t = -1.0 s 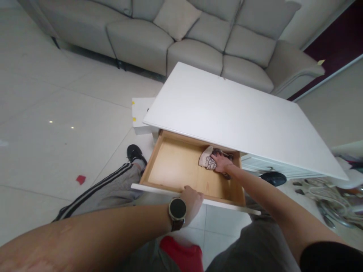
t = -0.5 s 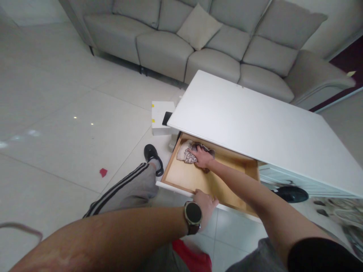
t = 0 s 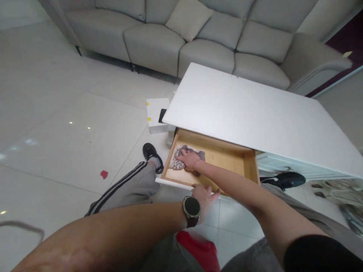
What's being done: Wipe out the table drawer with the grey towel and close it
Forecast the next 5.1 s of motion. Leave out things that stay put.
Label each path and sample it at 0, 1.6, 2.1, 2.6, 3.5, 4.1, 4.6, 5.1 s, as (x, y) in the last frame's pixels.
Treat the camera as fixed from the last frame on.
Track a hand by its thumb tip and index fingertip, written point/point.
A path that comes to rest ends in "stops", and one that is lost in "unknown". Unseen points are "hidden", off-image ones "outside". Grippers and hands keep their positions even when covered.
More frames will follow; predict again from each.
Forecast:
grey patterned towel: (185, 158) (212, 175) (179, 169) (231, 160) (179, 143) (176, 139) (170, 156) (170, 170)
right hand: (186, 166)/(175, 157) (220, 184)/(209, 168) (182, 176)/(173, 163) (231, 170)/(226, 155) (175, 143)/(175, 133) (178, 145)/(175, 133) (177, 164)/(167, 153) (184, 178)/(172, 179)

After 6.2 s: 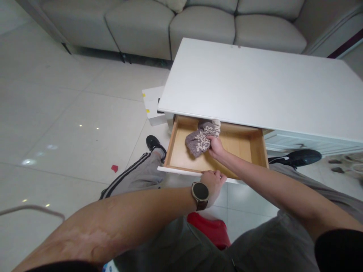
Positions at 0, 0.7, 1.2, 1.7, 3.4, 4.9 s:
grey patterned towel: (202, 138) (171, 163) (182, 162) (192, 161) (251, 164) (191, 140)
left hand: (217, 181)/(220, 177) (216, 180)/(219, 177) (217, 181)/(220, 178) (222, 182)/(228, 174) (222, 186)/(236, 184) (221, 185)/(227, 186)
right hand: (206, 137)/(207, 133) (180, 163)/(174, 166) unknown

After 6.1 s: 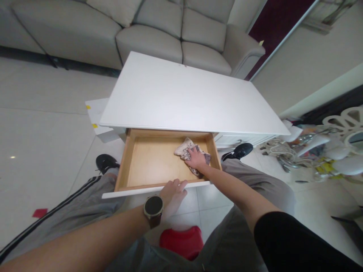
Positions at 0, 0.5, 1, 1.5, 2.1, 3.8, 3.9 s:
grey patterned towel: (192, 156) (192, 156) (192, 156) (192, 156) (192, 156) (150, 154) (160, 151)
right hand: (185, 161)/(188, 151) (185, 160)/(188, 151) (185, 161)/(188, 150) (185, 161)/(188, 150) (185, 161)/(188, 151) (143, 164)/(142, 151) (153, 159)/(154, 147)

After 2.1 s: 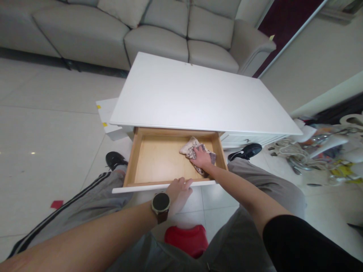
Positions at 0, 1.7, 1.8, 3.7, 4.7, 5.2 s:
grey patterned towel: (197, 156) (156, 152) (166, 150) (185, 144) (197, 164) (157, 157)
right hand: (190, 160)/(193, 150) (149, 162)/(149, 149) (159, 158)/(160, 145) (187, 154)/(178, 144) (200, 171)/(191, 164) (159, 165)/(150, 158)

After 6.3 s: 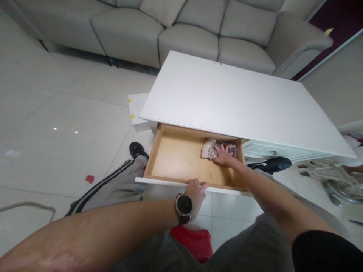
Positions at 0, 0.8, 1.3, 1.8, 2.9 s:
grey patterned towel: (217, 150) (177, 144) (169, 160) (195, 150) (200, 170)
right hand: (212, 159)/(213, 148) (169, 149)/(169, 138) (162, 171)/(159, 161) (190, 157)/(187, 146) (205, 176)/(192, 171)

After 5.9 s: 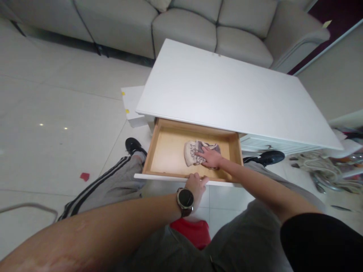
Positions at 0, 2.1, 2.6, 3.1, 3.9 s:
grey patterned towel: (200, 154) (229, 140) (196, 132) (181, 129) (229, 145)
right hand: (203, 164)/(197, 153) (229, 146)/(236, 138) (193, 133)/(202, 124) (174, 134)/(181, 126) (229, 146)/(224, 146)

